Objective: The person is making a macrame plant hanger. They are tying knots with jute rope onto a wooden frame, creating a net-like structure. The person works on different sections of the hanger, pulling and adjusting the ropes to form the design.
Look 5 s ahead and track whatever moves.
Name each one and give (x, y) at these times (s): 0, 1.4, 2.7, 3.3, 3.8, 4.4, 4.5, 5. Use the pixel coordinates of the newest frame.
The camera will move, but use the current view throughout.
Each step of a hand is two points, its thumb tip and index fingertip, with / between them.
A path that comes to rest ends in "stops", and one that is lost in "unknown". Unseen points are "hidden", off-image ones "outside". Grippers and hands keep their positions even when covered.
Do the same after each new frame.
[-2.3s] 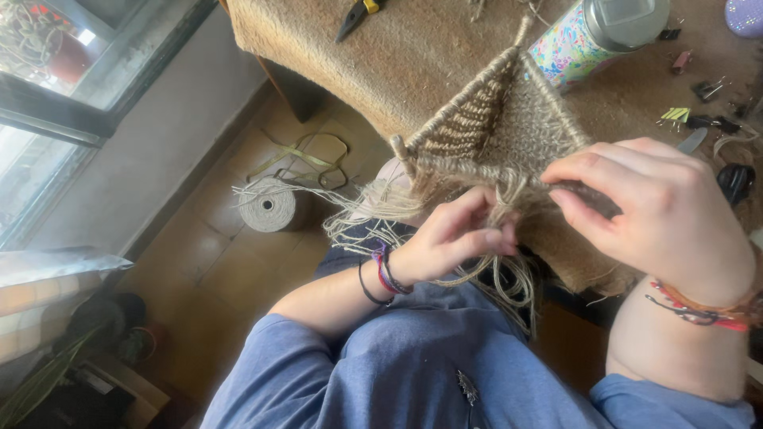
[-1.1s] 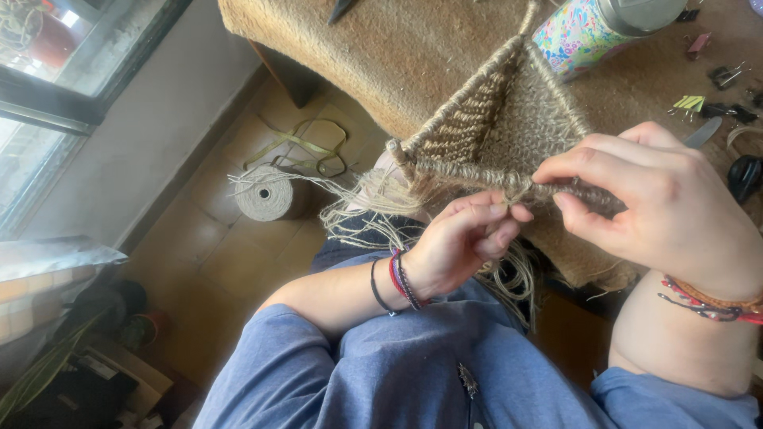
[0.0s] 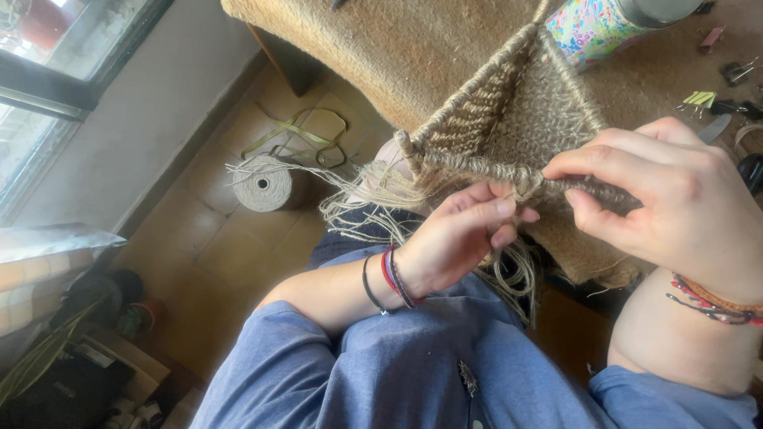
left hand: (509, 206)/(513, 198) (512, 218)/(526, 210) (509, 217)/(490, 216) (491, 215)/(488, 217) (496, 205)/(519, 209) (500, 216)/(519, 227) (505, 225)/(521, 234) (492, 222)/(482, 220)
right hand: (574, 179)/(553, 173) (571, 192)/(530, 171) (570, 179)/(533, 171) (569, 180)/(533, 173) (566, 181)/(539, 172) (565, 184)/(535, 185) (565, 184)/(535, 185) (556, 188)/(543, 181)

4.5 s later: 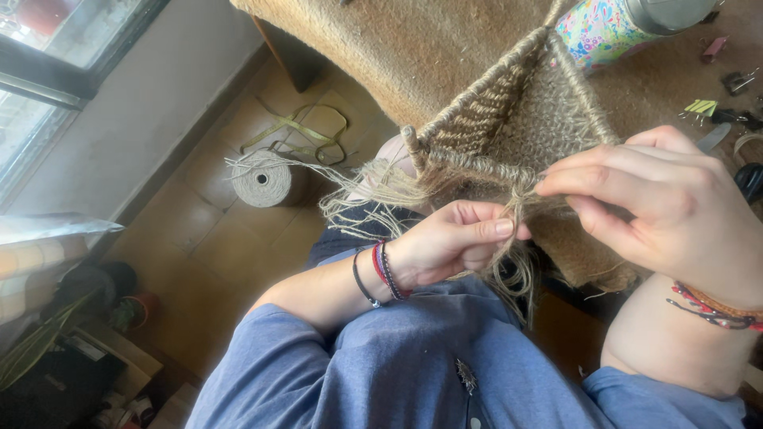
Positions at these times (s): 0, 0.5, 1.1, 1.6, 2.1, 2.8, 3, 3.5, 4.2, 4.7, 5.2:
jute macrame plant hanger on wooden frame: (515, 122) (509, 124) (512, 122) (511, 122) (509, 122) (508, 124) (509, 125) (508, 126) (515, 154) (542, 143) (571, 129)
left hand: (510, 227)/(525, 236) (497, 224)/(487, 222) (511, 211)/(530, 200) (518, 211)/(521, 203) (510, 224)/(516, 208) (512, 207)/(534, 215) (515, 201)/(538, 210) (520, 192)/(524, 225) (420, 191)/(417, 170) (435, 170)/(448, 153) (490, 126)/(510, 85)
right hand: (572, 188)/(542, 189) (563, 192)/(550, 185) (572, 185)/(558, 177) (567, 182)/(542, 169) (564, 184)/(542, 170) (570, 185)/(525, 164) (569, 193)/(537, 151) (568, 193)/(569, 132) (631, 215)/(645, 163) (635, 200)/(614, 203) (674, 133)/(658, 149)

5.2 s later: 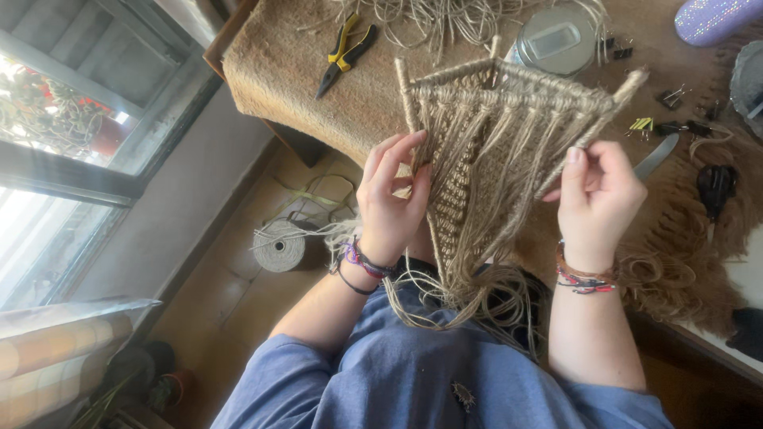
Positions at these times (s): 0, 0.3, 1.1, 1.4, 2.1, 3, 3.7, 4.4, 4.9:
jute macrame plant hanger on wooden frame: (489, 161) (499, 138) (490, 150) (488, 150) (502, 149) (500, 147) (487, 149) (490, 147) (496, 144)
left hand: (422, 168)/(423, 137) (428, 139)/(431, 107) (438, 173)/(426, 139) (440, 169)/(424, 130) (467, 181)/(446, 133) (464, 183)/(431, 134) (431, 211)/(426, 214) (462, 262)/(445, 272) (452, 215)/(435, 201)
right hand: (577, 151)/(573, 165) (594, 127)/(586, 136) (575, 147)/(568, 156) (571, 145)/(559, 147) (566, 158)/(583, 144) (609, 150)/(594, 141) (519, 187)/(551, 167) (495, 209)/(495, 225) (450, 237)/(480, 253)

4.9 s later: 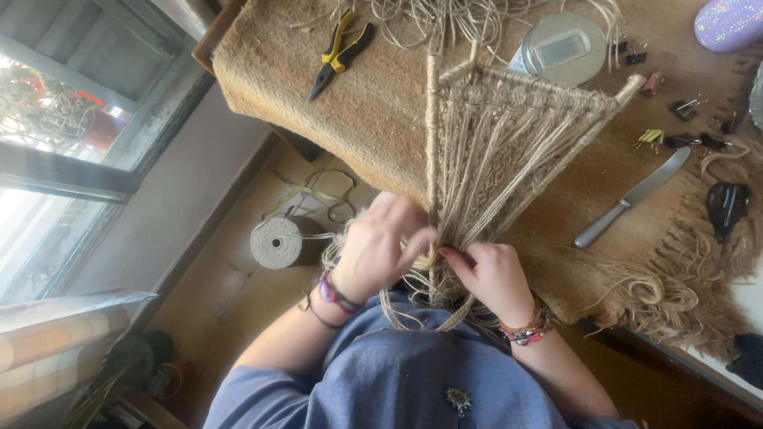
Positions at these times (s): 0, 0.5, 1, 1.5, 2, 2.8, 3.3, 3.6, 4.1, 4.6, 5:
jute macrame plant hanger on wooden frame: (491, 161) (480, 165) (472, 170) (471, 170) (472, 169) (477, 167) (475, 168) (478, 168) (473, 164) stops
floral tumbler with lid: (558, 52) (558, 52) (565, 47) (630, 111) (587, 158) (589, 152) stops
left hand: (441, 236)/(425, 218) (426, 197)/(408, 153) (421, 197)/(407, 153) (422, 197)/(410, 156) (422, 195)/(407, 152) (424, 203)/(403, 152) (415, 196)/(402, 156) (419, 192)/(409, 157) (417, 191)/(409, 153) (419, 183)/(401, 137) (425, 192)/(399, 141)
right hand: (441, 253)/(471, 271) (582, 183)/(580, 179) (573, 49)/(598, 33) (571, 133)/(687, 100) (529, 181)/(629, 140) (540, 191)/(647, 151) (517, 218)/(526, 212) (510, 210)/(523, 212) (507, 207)/(520, 210) (514, 208)/(528, 205) (445, 181)/(460, 170)

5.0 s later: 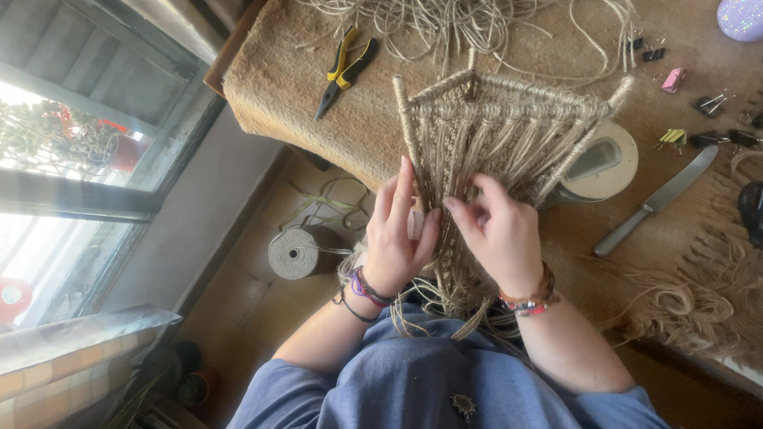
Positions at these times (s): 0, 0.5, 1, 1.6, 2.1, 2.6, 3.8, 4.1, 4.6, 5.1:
left hand: (431, 208)/(402, 161) (427, 204)/(405, 158) (428, 203)/(405, 158) (428, 202)/(409, 159) (429, 200)/(409, 157) (429, 200)/(410, 157) (431, 202)/(410, 158) (430, 201)/(412, 155) (435, 168)/(424, 153) (428, 167)/(427, 165)
right hand: (452, 196)/(468, 182) (485, 191)/(492, 208) (506, 184)/(516, 180) (495, 111)/(485, 104) (490, 115)/(489, 100) (472, 108)/(467, 111) (443, 118)/(446, 109) (432, 119)/(428, 116) (436, 120)/(430, 110) (439, 125)/(430, 114)

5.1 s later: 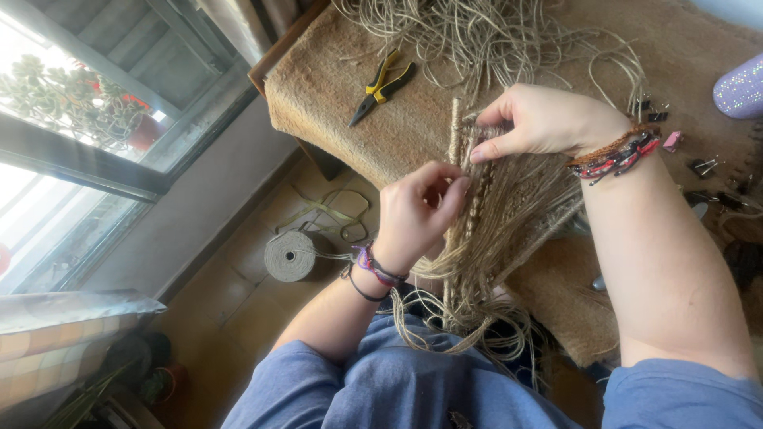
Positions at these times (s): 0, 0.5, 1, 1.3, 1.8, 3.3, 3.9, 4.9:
left hand: (464, 183)/(462, 181) (415, 184)/(415, 180) (464, 191)/(460, 193) (440, 185)/(437, 195) (457, 180)/(452, 187) (448, 191)/(439, 199) (450, 205)/(448, 207) (443, 202)/(437, 207)
right hand: (475, 147)/(466, 137) (479, 161)/(467, 150) (474, 167)/(476, 161) (475, 168)/(481, 163) (476, 165)/(471, 126) (468, 170)/(469, 167) stops

